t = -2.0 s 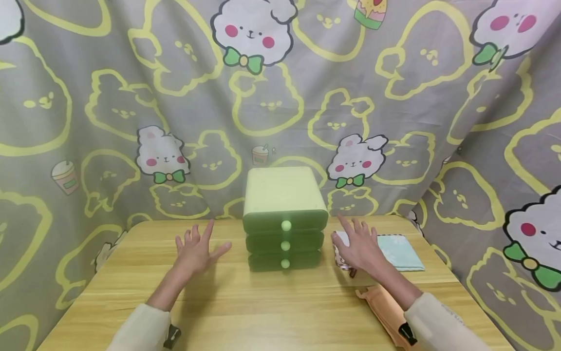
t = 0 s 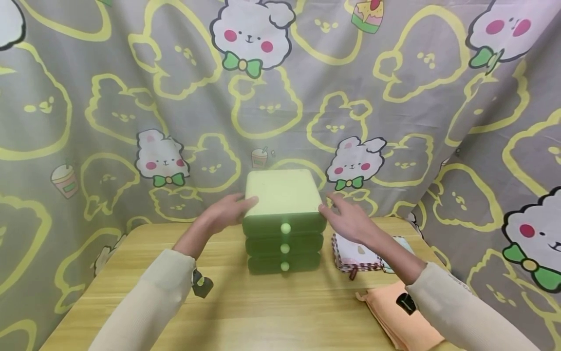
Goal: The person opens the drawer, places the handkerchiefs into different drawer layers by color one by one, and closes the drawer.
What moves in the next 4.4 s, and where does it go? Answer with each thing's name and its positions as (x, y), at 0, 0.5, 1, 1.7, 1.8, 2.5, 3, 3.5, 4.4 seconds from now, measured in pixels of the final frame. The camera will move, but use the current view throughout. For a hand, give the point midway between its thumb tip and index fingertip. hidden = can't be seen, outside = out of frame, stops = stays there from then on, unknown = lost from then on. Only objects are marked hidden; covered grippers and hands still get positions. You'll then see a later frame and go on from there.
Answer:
green drawer with round knob: (285, 224) (285, 224) (285, 224) (285, 224) (285, 224) (280, 225) (280, 225) (281, 230) (285, 252)
right hand: (326, 198) (325, 219) (306, 235) (285, 231) (285, 230) (283, 230) (283, 230) (283, 237) (288, 273)

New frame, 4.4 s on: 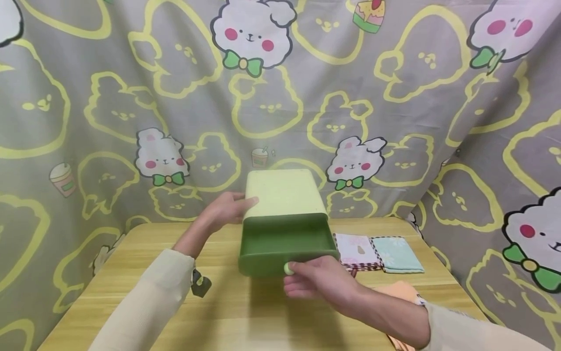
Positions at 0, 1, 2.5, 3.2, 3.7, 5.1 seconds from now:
right hand: (288, 273) (291, 291) (321, 258) (359, 225) (387, 243) (410, 289)

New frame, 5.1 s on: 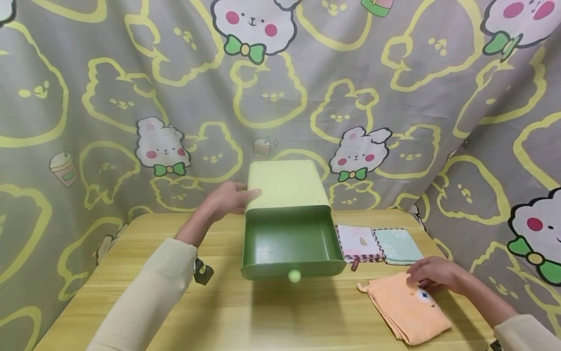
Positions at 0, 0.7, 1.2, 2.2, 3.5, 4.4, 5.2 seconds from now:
orange handkerchief: (408, 307) (407, 307) (404, 304) (397, 291) (384, 228) (359, 199) (312, 209)
right hand: (412, 281) (419, 285) (416, 279) (408, 265) (391, 203) (365, 169) (317, 177)

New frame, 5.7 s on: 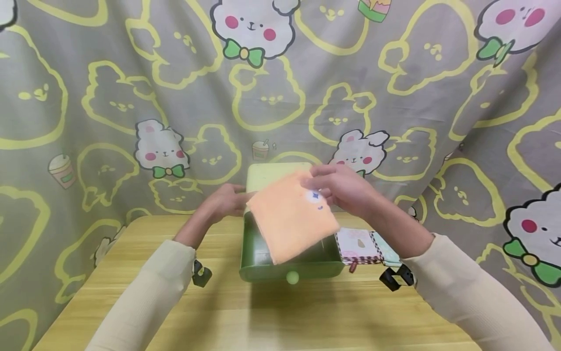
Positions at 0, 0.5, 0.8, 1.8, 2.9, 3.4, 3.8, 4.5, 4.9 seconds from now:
orange handkerchief: (292, 215) (304, 225) (304, 228) (296, 237) (290, 238) stops
right hand: (303, 183) (315, 198) (316, 202) (310, 223) (311, 231) (308, 228) (309, 226) (309, 229) (315, 224)

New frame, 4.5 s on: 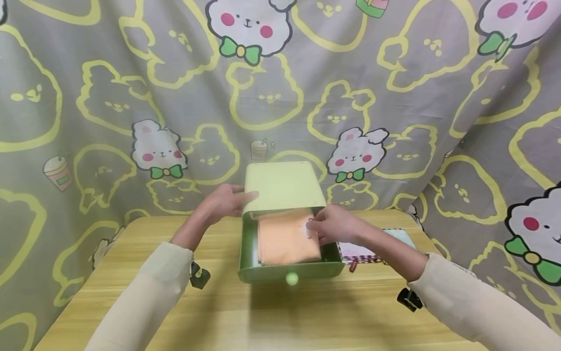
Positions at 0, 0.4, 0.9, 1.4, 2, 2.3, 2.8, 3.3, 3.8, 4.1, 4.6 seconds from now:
green drawer with round knob: (289, 270) (289, 270) (289, 270) (289, 270) (289, 270) (287, 270) (287, 269) (286, 254) (285, 245) (283, 242) (284, 237)
right hand: (309, 229) (314, 224) (304, 225) (295, 282) (293, 296) (290, 291) (289, 290) (290, 268) (289, 255) (288, 251) (287, 245)

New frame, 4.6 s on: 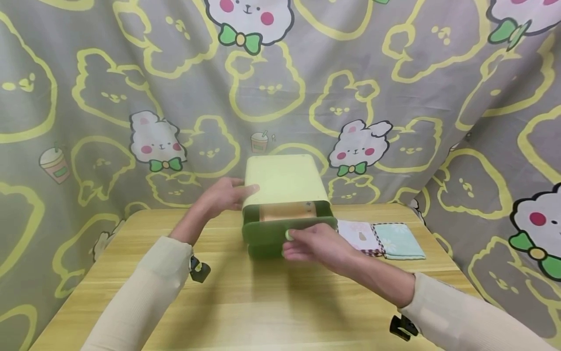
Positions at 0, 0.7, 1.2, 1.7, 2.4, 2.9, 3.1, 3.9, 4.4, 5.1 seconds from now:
green drawer with round knob: (284, 231) (283, 225) (284, 221) (283, 215) (283, 212) stops
green drawer with round knob: hidden (276, 239) (276, 239) (276, 239) (276, 239) (276, 239) (276, 239) (279, 235) (279, 239) (283, 247)
right hand: (287, 240) (286, 232) (286, 229) (286, 223) (285, 218) (286, 237) (289, 243) (283, 242) (284, 246) (288, 262)

